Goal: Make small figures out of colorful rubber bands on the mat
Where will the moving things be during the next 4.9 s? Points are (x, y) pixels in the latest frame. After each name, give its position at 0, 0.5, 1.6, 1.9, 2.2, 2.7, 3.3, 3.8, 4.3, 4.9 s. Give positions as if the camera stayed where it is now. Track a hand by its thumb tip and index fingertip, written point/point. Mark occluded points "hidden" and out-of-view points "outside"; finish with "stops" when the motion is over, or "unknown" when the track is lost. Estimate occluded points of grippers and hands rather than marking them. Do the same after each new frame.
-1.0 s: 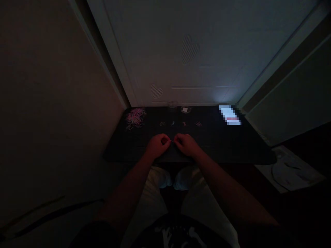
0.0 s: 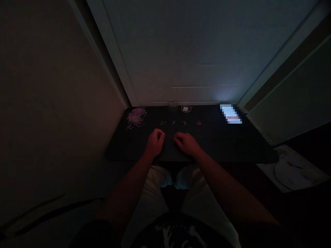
small colored rubber band: (174, 139) (172, 139) (196, 123) (201, 124) hidden hidden hidden hidden hidden hidden
left hand: (164, 134)/(164, 136) (168, 138)/(168, 139) (169, 139)/(168, 139) (168, 138)/(166, 132) (173, 135)/(166, 126) (174, 131)/(163, 122) (174, 138)/(166, 127) (152, 140)/(143, 132) (138, 137)/(135, 131) (130, 135)/(131, 134)
right hand: (175, 140)/(175, 141) (175, 140)/(175, 141) (196, 124)/(196, 127) (203, 124)/(204, 125) (205, 122)/(205, 124) (205, 123)/(205, 125) (208, 123)/(208, 128) (211, 127)/(213, 131) stops

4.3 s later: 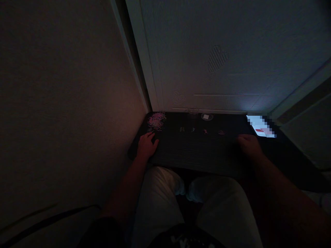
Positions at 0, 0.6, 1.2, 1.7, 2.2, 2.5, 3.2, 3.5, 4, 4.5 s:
small colored rubber band: hidden (151, 137) (154, 138) (153, 138) (195, 139) stops
left hand: (158, 140)/(155, 134) (151, 138)/(151, 136) (153, 139)/(152, 137) (154, 139)/(152, 138) (193, 143)/(194, 140) (193, 142)/(192, 141) stops
right hand: (237, 139)/(240, 144) (237, 140)/(239, 144) (236, 148)/(239, 154) (232, 149)/(234, 154) (196, 145)/(196, 143) stops

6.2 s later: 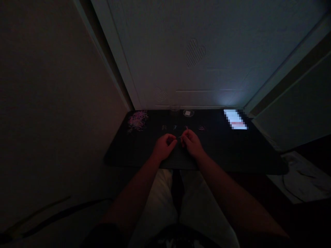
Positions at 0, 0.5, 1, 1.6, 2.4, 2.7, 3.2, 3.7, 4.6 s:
small colored rubber band: (179, 138) (177, 139) (177, 141) (177, 140) (187, 133) (178, 138) stops
left hand: (176, 141)/(176, 140) (176, 142)/(176, 141) (177, 143)/(176, 141) (176, 142)/(175, 142) (176, 146)/(176, 146) (177, 142)/(176, 138) (177, 142)/(177, 141) (177, 143)/(176, 144) (177, 143)/(176, 145)
right hand: (181, 135)/(183, 137) (178, 140)/(179, 140) (178, 141)/(179, 142) (178, 141)/(179, 141) (188, 132)/(189, 133) (179, 139)/(181, 140) (178, 141)/(179, 142) (181, 137)/(182, 139) (180, 138)/(181, 140)

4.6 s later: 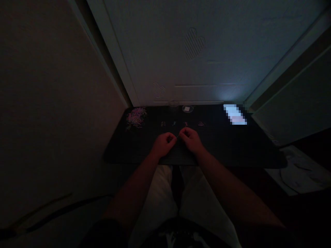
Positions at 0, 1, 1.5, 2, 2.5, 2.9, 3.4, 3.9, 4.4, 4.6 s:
left hand: (176, 140)/(175, 141) (176, 139)/(175, 140) (175, 139)/(175, 139) (175, 139)/(174, 138) (176, 139)/(175, 136) (176, 138)/(174, 139) (175, 138)/(174, 138) (177, 137)/(176, 135) (174, 136)/(174, 138) (173, 133)/(172, 135)
right hand: (179, 134)/(180, 136) (177, 135)/(178, 137) (177, 136)/(177, 137) (179, 133)/(180, 134) (177, 134)/(178, 136) (178, 133)/(179, 135) (178, 133)/(179, 135) (180, 130)/(181, 133) (179, 131)/(179, 133) (183, 128)/(182, 129)

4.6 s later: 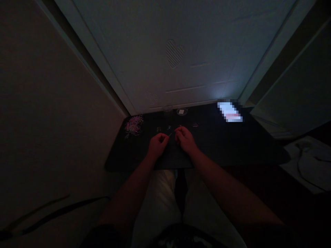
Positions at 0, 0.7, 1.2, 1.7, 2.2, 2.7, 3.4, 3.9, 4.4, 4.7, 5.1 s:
small colored rubber band: (171, 134) (169, 127) hidden hidden hidden hidden hidden hidden hidden hidden hidden
left hand: (168, 138)/(168, 139) (169, 127)/(167, 129) (126, 137)/(127, 136) (130, 147)/(129, 142) (131, 147)/(131, 142) (131, 147)/(132, 142) (168, 137)/(168, 136) (171, 140)/(169, 137) stops
right hand: (176, 132)/(175, 133) (175, 133)/(175, 135) (175, 135)/(175, 136) (173, 138)/(174, 140) (172, 139)/(173, 140) (172, 139)/(173, 140) (173, 140)/(173, 138) (173, 139)/(171, 136) (172, 139)/(172, 140) (174, 136)/(174, 137) (172, 139)/(172, 140)

